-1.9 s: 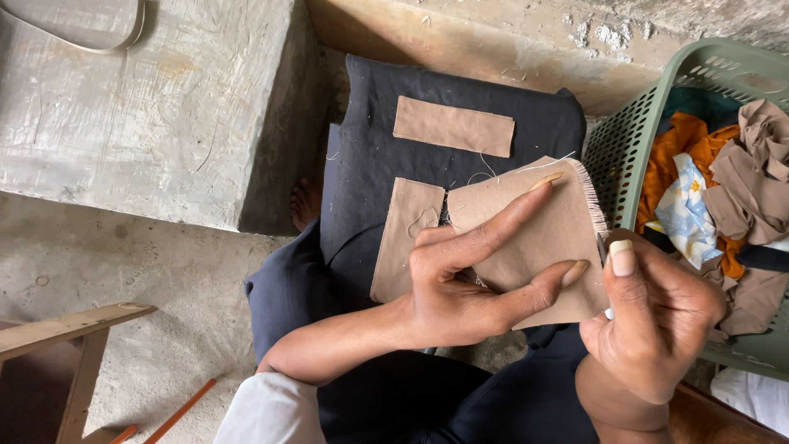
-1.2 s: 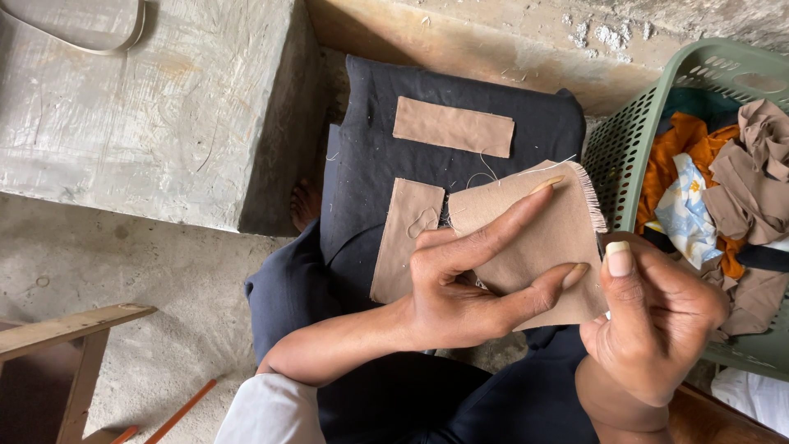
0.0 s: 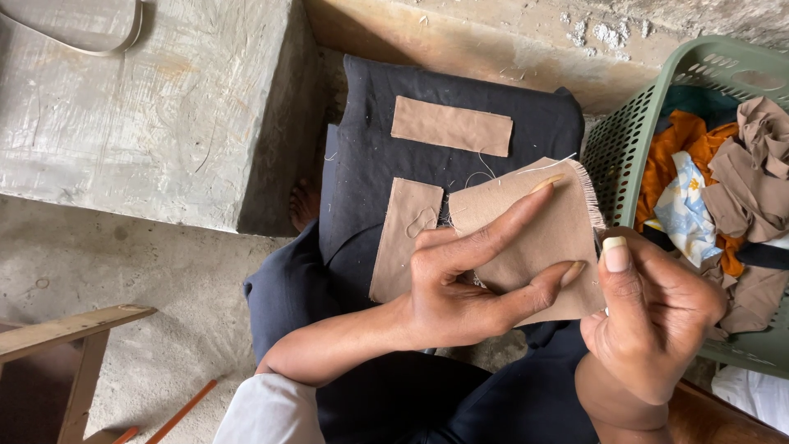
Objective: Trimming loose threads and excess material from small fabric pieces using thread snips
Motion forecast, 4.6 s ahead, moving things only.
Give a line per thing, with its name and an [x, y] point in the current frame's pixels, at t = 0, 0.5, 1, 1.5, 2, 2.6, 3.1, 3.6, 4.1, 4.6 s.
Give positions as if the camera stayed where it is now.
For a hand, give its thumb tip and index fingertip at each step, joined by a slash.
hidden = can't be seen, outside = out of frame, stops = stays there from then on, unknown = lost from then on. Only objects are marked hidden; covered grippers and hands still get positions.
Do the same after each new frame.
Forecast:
tan fabric piece with rounded corners: [533, 239] [531, 239] [532, 240] [532, 240] [521, 222] [511, 203] [514, 204] [519, 218] stops
black and silver thread snips: [600, 248] [600, 250] [600, 250] [618, 262] [607, 269] [601, 271] [658, 254] [593, 261] [593, 254] [591, 254]
left hand: [572, 272]/[539, 184] [574, 272]/[540, 186] [573, 273]/[540, 185] [575, 272]/[538, 185] [549, 263]/[521, 161] [556, 257]/[509, 162] [550, 247]/[508, 164] [562, 262]/[512, 168] stops
right hand: [612, 243]/[595, 277] [616, 245]/[594, 276] [615, 243]/[607, 297] [640, 254]/[607, 240] [576, 267]/[590, 270] [626, 265]/[594, 248] [619, 240]/[609, 249] [604, 257]/[600, 309] [607, 250]/[619, 320] [604, 249]/[613, 317]

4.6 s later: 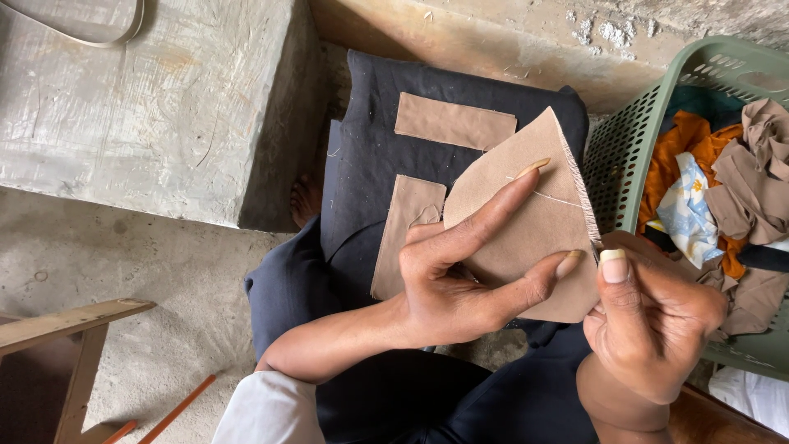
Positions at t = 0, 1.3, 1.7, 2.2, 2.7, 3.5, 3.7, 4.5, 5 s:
tan fabric piece with rounded corners: [525, 220] [517, 216] [502, 188] [503, 182] [507, 183] [511, 192] [501, 184] [501, 184] [485, 175]
black and silver thread snips: [597, 257] [610, 262] [614, 275] [627, 238] [619, 250] [635, 270] [662, 260] [636, 264] [676, 264]
left hand: [569, 262]/[522, 171] [561, 256]/[516, 170] [549, 248]/[500, 147] [550, 248]/[495, 152] [555, 250]/[491, 140] [557, 253]/[485, 140] [553, 250]/[473, 132] [549, 249]/[467, 130] [537, 233]/[440, 115]
right hand: [610, 251]/[618, 319] [572, 256]/[590, 235] [571, 273]/[587, 255] [644, 235]/[666, 210] [642, 254]/[638, 193] [601, 258]/[594, 256] [625, 242]/[614, 262] [602, 274]/[602, 227] [635, 254]/[627, 277]

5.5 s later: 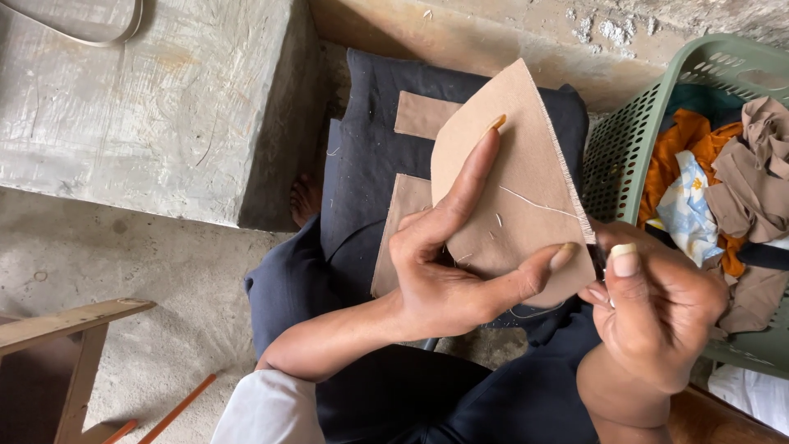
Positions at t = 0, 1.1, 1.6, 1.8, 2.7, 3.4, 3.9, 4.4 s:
tan fabric piece with rounded corners: [510, 191] [514, 195] [514, 195] [515, 195] [515, 190] [520, 186] [520, 184] [528, 196]
black and silver thread snips: [604, 271] [594, 252] [593, 250] [592, 249] [606, 270] [631, 278] [670, 256] [606, 268]
left hand: [559, 249]/[480, 135] [566, 252]/[485, 137] [568, 256]/[486, 140] [568, 256]/[486, 140] [566, 255]/[486, 132] [568, 257]/[502, 150] [559, 256]/[493, 142] [574, 260]/[507, 148]
right hand: [625, 252]/[595, 236] [611, 247]/[613, 319] [610, 243]/[602, 317] [610, 246]/[600, 313] [631, 249]/[592, 249] [574, 257]/[590, 238] [637, 263]/[647, 208] [628, 264]/[605, 250]

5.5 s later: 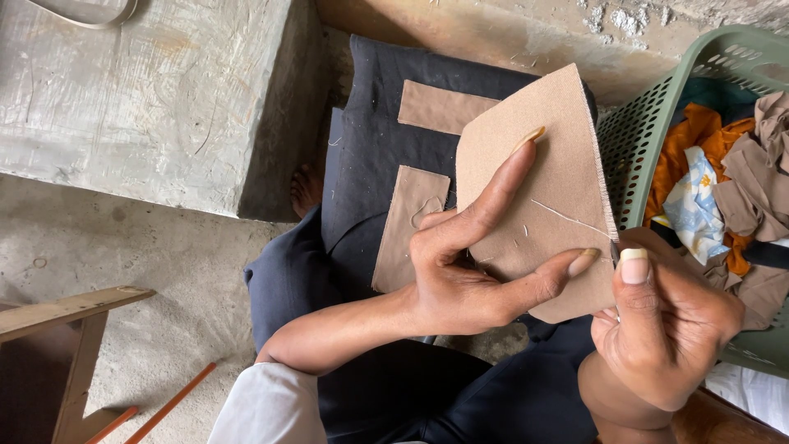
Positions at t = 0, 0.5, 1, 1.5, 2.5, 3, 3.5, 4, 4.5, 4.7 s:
tan fabric piece with rounded corners: [538, 195] [539, 197] [537, 196] [538, 197] [541, 197] [566, 203] [552, 200] [539, 200] [533, 179] [535, 179]
black and silver thread snips: [615, 257] [617, 260] [615, 258] [615, 256] [617, 254] [662, 275] [763, 257] [652, 274] [665, 279] [667, 279]
left hand: [587, 260]/[521, 147] [587, 260]/[520, 149] [585, 260]/[516, 146] [587, 260]/[516, 148] [587, 263]/[519, 147] [591, 274]/[566, 178] [593, 276]/[548, 158] [590, 264]/[532, 165] [569, 249]/[527, 152] [555, 238]/[528, 151]
right hand: [631, 250]/[621, 306] [635, 251]/[636, 326] [632, 251]/[621, 311] [632, 249]/[626, 314] [639, 248]/[631, 311] [601, 242]/[615, 269] [698, 216]/[720, 202] [599, 261]/[616, 243] [584, 251]/[605, 241] [590, 239]/[602, 260]

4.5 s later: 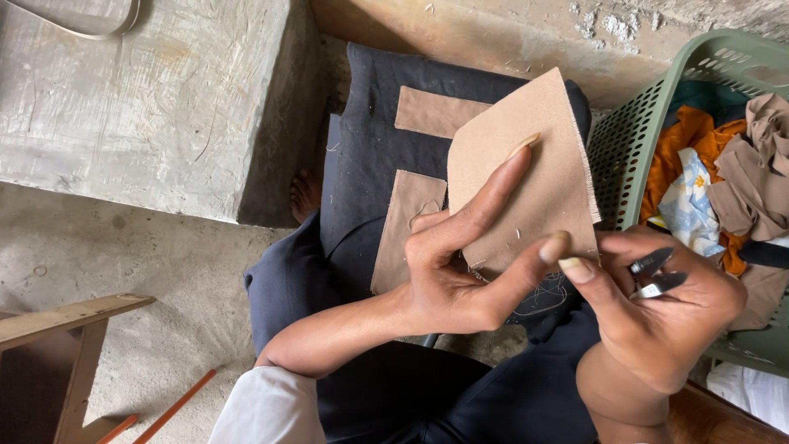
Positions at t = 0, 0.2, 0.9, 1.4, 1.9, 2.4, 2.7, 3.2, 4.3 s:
tan fabric piece with rounded corners: [523, 180] [525, 180] [523, 194] [520, 198] [517, 190] [520, 209] stops
black and silver thread snips: [653, 275] [655, 275] [669, 277] [676, 284] [627, 270] [606, 268] [604, 255] stops
left hand: [558, 246]/[515, 154] [544, 235]/[516, 153] [554, 241]/[520, 164] [558, 254]/[526, 162] [558, 257]/[521, 165] [567, 256]/[520, 161] [572, 255]/[525, 167] stops
right hand: [575, 250]/[595, 239] [580, 237]/[593, 258] [590, 238]/[594, 237] [590, 251]/[602, 249] [651, 256]/[604, 265] [625, 246]/[618, 311] [624, 244]/[614, 309] [625, 246]/[612, 316] [618, 246]/[613, 318]

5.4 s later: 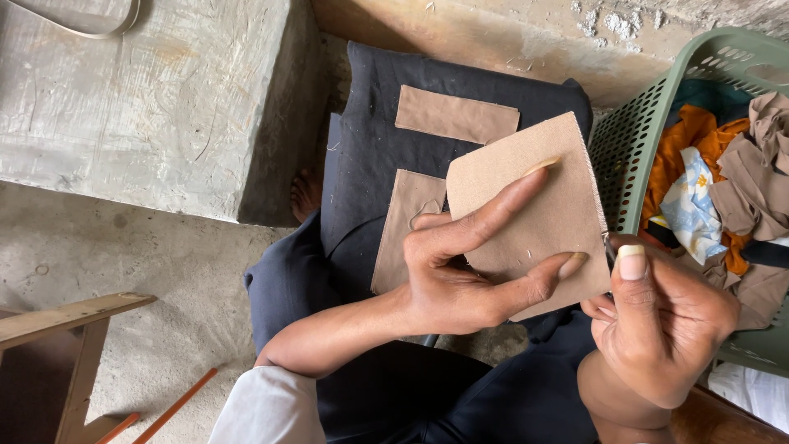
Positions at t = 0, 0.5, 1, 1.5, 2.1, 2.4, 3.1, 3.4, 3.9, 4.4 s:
black and silver thread snips: [610, 255] [617, 277] [619, 274] [615, 261] [615, 259] [614, 256] [613, 253] [614, 253] [632, 267] [678, 264]
left hand: [577, 262]/[532, 172] [580, 276]/[535, 176] [582, 272]/[545, 175] [581, 269]/[540, 175] [582, 270]/[541, 176] [580, 269]/[543, 176] [581, 267]/[544, 175] [580, 270]/[543, 174] [580, 265]/[539, 171] [582, 272]/[557, 191]
right hand: [630, 247]/[614, 317] [633, 251]/[624, 328] [641, 252]/[621, 324] [635, 249]/[624, 322] [634, 251]/[610, 319] [635, 251]/[611, 319] [632, 249]/[612, 317] [632, 249]/[618, 323] [590, 259]/[617, 251] [641, 237]/[635, 288]

